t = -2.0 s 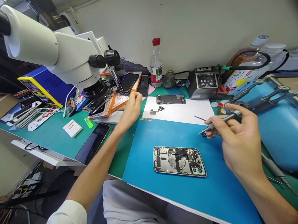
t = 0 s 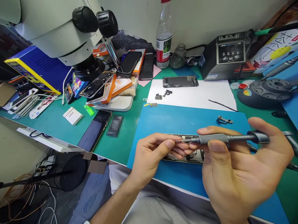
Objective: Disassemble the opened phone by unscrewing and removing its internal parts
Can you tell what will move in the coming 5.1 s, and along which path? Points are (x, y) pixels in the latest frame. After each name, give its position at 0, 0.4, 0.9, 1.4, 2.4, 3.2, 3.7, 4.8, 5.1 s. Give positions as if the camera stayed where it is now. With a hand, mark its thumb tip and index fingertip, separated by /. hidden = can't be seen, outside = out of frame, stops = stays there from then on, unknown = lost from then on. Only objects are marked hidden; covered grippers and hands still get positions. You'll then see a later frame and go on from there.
gray precision screwdriver: (223, 139) (222, 139) (220, 138) (217, 137) (192, 157) (179, 150) (174, 149) hidden hidden
left hand: (176, 138)/(181, 139) (178, 141)/(180, 138) (177, 140)/(180, 140) (180, 142)/(180, 141) (150, 151)/(153, 152) (149, 148)/(154, 146) (149, 148)/(153, 146) (163, 156)/(163, 129) (163, 157)/(163, 129)
right hand: (208, 136)/(250, 118) (204, 135)/(247, 118) (207, 136)/(243, 116) (208, 135)/(236, 116) (172, 153)/(184, 138) (163, 154)/(162, 137) (166, 153)/(158, 147) (167, 153)/(153, 148) (170, 156)/(157, 152)

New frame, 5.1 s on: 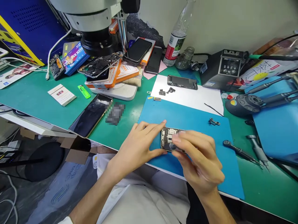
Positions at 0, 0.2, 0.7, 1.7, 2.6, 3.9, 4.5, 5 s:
opened phone chassis: (179, 141) (179, 141) (182, 141) (186, 151) (182, 154) stops
small black front camera module: (214, 122) (214, 122) (214, 122) (214, 123) (182, 130) stops
left hand: (163, 148)/(167, 122) (163, 147)/(166, 122) (162, 147)/(168, 124) (180, 188)/(186, 161) (175, 136)/(181, 131) (176, 136)/(182, 126) (174, 136)/(180, 127) (175, 137)/(178, 130)
right hand: (175, 147)/(174, 140) (174, 145)/(171, 140) (168, 145)/(168, 141) (212, 125)/(218, 123) (191, 129)/(188, 134) (191, 132)/(186, 129) (189, 131)/(187, 128) (187, 135)/(189, 129)

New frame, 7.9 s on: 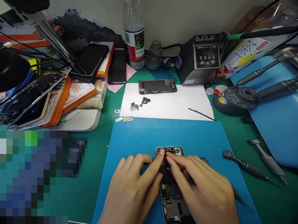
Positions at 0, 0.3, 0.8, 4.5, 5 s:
right hand: (174, 159)/(168, 157) (171, 163)/(165, 158) (169, 161)/(166, 159) outside (281, 175)/(271, 161)

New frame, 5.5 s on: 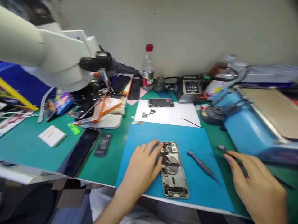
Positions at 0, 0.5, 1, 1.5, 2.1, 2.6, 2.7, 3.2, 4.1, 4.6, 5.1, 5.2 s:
right hand: (237, 158)/(236, 155) (228, 167)/(224, 161) (219, 164)/(213, 158) (182, 164)/(177, 156) (169, 153)/(166, 145) (169, 153)/(166, 148) (168, 151)/(166, 147) (167, 152)/(166, 145) (167, 154)/(165, 145) (167, 152)/(166, 145) stops

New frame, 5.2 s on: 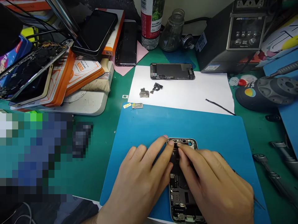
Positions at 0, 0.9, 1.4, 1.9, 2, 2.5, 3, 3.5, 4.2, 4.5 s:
left hand: (167, 159)/(173, 142) (165, 160)/(173, 144) (166, 159)/(173, 142) (166, 160)/(172, 146) (166, 160)/(172, 146) (166, 161)/(172, 146) (166, 161)/(171, 146) (165, 162)/(171, 150) (163, 159)/(171, 146) (164, 160)/(170, 147)
right hand: (181, 153)/(180, 146) (183, 153)/(181, 144) (181, 152)/(180, 145) (195, 175)/(187, 176) (188, 175)/(181, 172) (187, 171)/(178, 167) (183, 171)/(174, 167) (185, 171)/(173, 166) (192, 167)/(178, 159) (189, 168)/(176, 162)

